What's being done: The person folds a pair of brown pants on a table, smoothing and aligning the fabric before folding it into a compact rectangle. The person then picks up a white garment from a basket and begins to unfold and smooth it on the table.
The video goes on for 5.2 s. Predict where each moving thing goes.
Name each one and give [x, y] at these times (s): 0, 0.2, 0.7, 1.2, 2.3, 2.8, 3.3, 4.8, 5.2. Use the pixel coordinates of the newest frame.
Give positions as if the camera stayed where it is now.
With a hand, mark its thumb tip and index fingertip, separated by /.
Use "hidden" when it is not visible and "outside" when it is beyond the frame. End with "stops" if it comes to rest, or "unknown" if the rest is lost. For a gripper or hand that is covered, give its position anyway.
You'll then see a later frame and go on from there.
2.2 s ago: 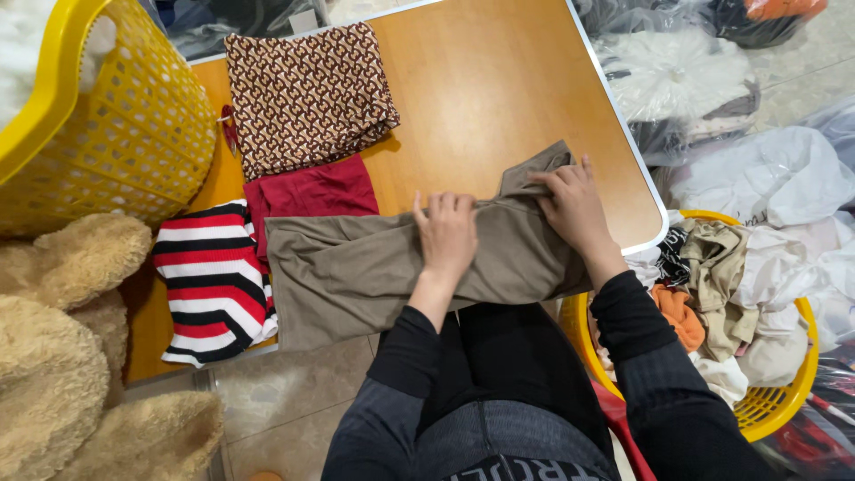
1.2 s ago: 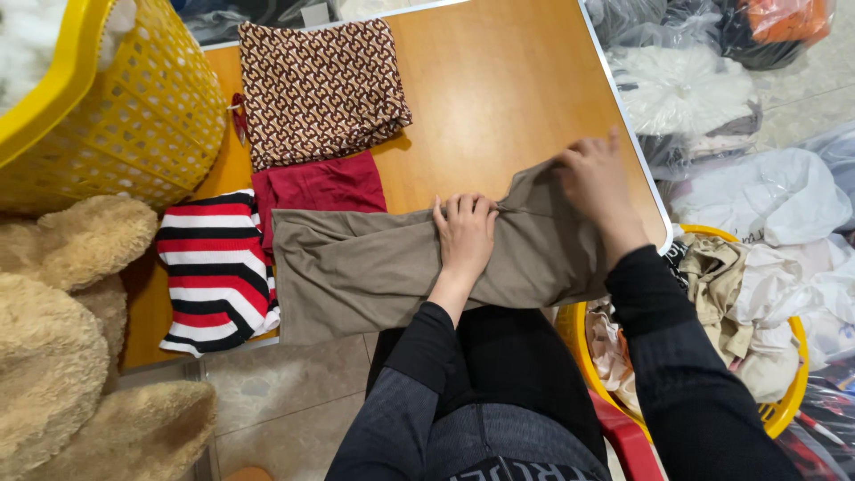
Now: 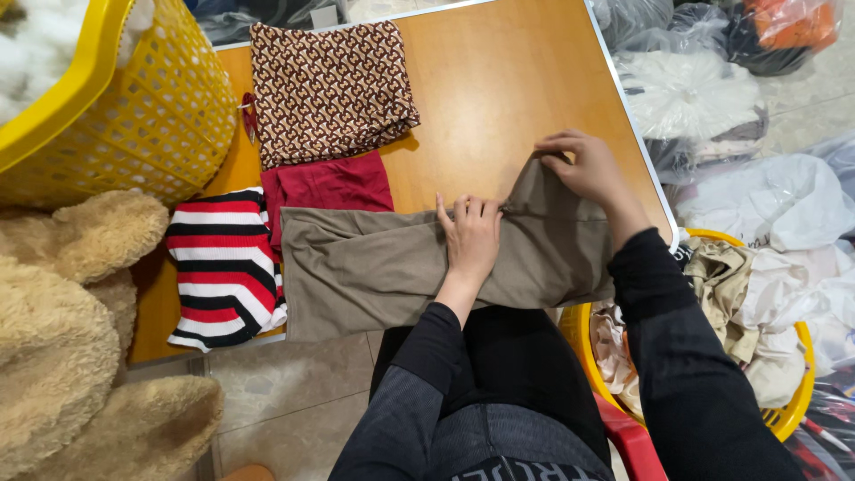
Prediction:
left hand: [500, 214]/[496, 205] [499, 213]/[494, 204] [502, 218]/[501, 205] [503, 221]/[510, 208] [513, 231]/[518, 214] stops
right hand: [545, 160]/[542, 143] [545, 150]/[542, 144] [536, 175]/[533, 164] [545, 157]/[542, 158] [566, 226]/[565, 211] [596, 177]/[611, 190] [577, 167]/[571, 164] [526, 163]/[534, 159] [531, 200]/[563, 203]

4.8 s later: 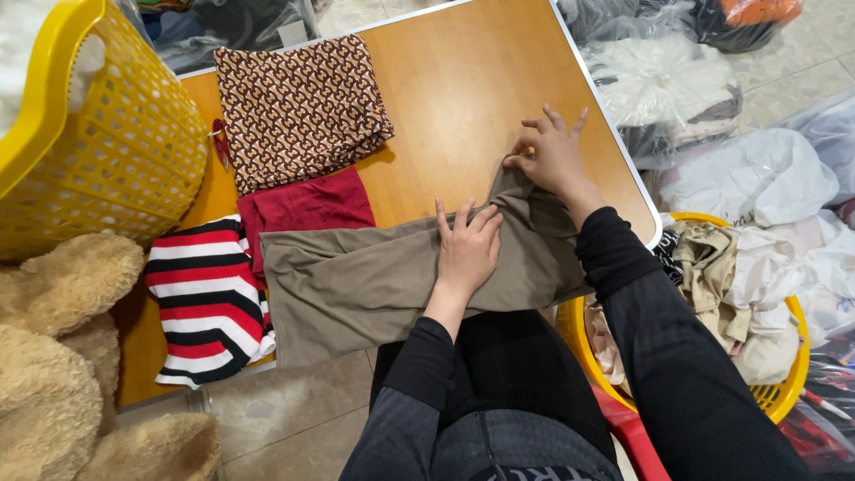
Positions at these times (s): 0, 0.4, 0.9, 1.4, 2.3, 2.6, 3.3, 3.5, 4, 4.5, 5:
brown pants: [433, 270] [432, 268] [428, 270] [435, 267] [434, 265] [433, 266] [439, 257] stops
left hand: [497, 234]/[499, 218] [497, 232]/[498, 217] [496, 234]/[498, 217] [496, 232]/[498, 218] [495, 231]/[497, 216] [495, 232]/[498, 211] [497, 218]/[498, 192] [505, 244]/[497, 213] [510, 262]/[494, 227] stops
right hand: [508, 162]/[516, 157] [515, 200]/[547, 200] [503, 173]/[512, 165] [574, 173]/[559, 164] [557, 164]/[563, 154] [553, 158]/[573, 148] [502, 193]/[522, 160] [502, 190]/[519, 156] [598, 235]/[612, 240] [576, 253]/[583, 253] [588, 253]/[593, 253]

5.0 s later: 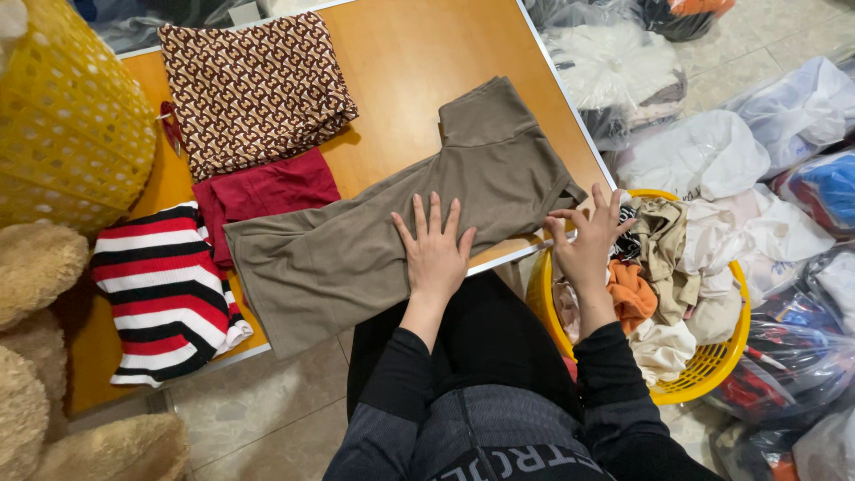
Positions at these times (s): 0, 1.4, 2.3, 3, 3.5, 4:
left hand: [474, 232]/[455, 200] [475, 235]/[465, 215] [473, 235]/[464, 214] [467, 243]/[465, 224] [440, 254]/[432, 233] [257, 256]/[249, 239]
right hand: [549, 221]/[554, 221] [568, 148]/[571, 147] [557, 158]/[566, 140] [541, 168]/[548, 147] [547, 170]/[553, 151] [480, 156]/[480, 140]

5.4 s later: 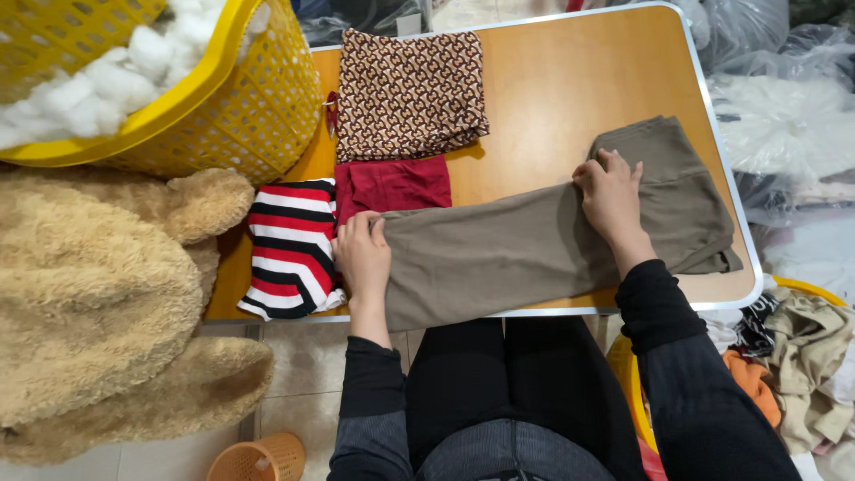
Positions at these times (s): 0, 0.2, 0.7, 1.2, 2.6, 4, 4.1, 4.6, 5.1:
brown pants: [548, 240] [551, 237] [553, 240] [551, 242] [554, 238] [553, 239] [553, 239] [548, 237] [525, 242]
left hand: [382, 219]/[376, 216] [392, 224]/[382, 204] [369, 230]/[369, 233] [392, 247]/[391, 246] [385, 255]/[371, 250] [392, 258]/[384, 257] [381, 244]/[373, 246] [439, 229]/[418, 204] [503, 271]/[487, 229]
right hand: [577, 182]/[578, 173] [570, 185]/[571, 174] [577, 184]/[581, 178] [582, 186]/[577, 182] [578, 184]/[577, 179] [578, 183]/[578, 180] [577, 184]/[578, 180] [570, 183]/[574, 178] [556, 181]/[574, 150]

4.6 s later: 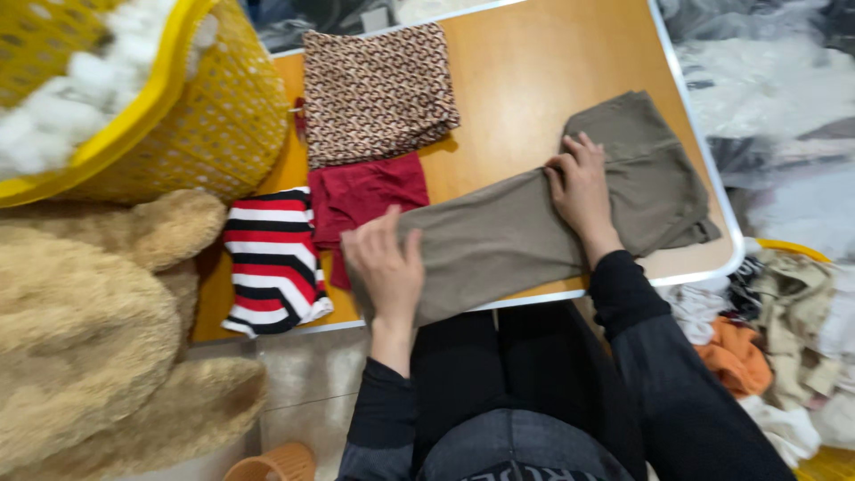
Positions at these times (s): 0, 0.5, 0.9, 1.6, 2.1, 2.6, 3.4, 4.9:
brown pants: [529, 230] [508, 236] [504, 236] [507, 235] [509, 238] [515, 247] [520, 242] [507, 244]
left hand: [417, 233]/[394, 210] [487, 268]/[467, 227] [487, 265]/[467, 225] [486, 270]/[468, 232] [515, 270]/[508, 244] [555, 195]/[550, 174] [579, 142]/[572, 132] [617, 219]/[622, 185]
right hand: [548, 172]/[552, 167] [535, 171]/[550, 137] [530, 186]/[545, 150] [530, 224]/[549, 188] [525, 227]/[545, 192] [630, 162]/[659, 135] [637, 119]/[646, 108] [664, 173]/[689, 165]

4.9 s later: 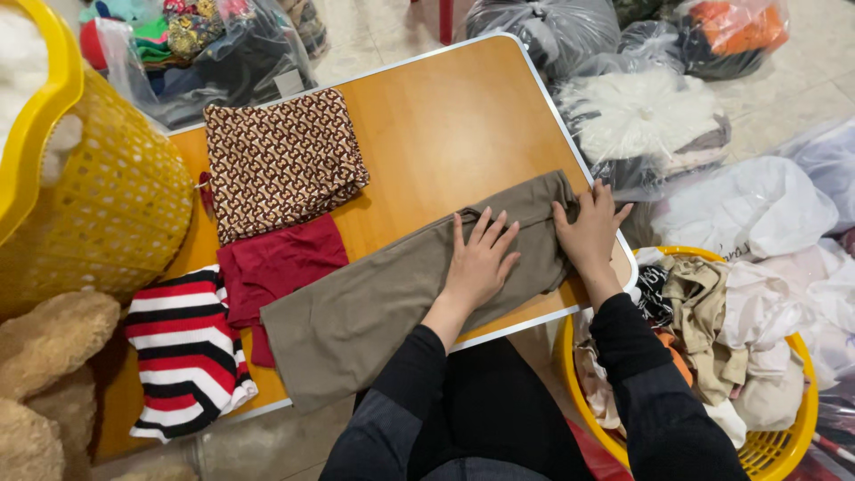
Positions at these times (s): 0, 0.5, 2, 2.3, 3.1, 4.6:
left hand: [517, 256]/[517, 224] [460, 299]/[445, 266] [426, 245]/[428, 241] [416, 234]/[418, 230] [456, 267]/[445, 230] [425, 211]/[443, 210]
right hand: [557, 205]/[578, 195] [567, 195]/[576, 185] [486, 301]/[510, 252] [488, 307]/[483, 289] [469, 327]/[465, 299] [492, 331]/[502, 307]

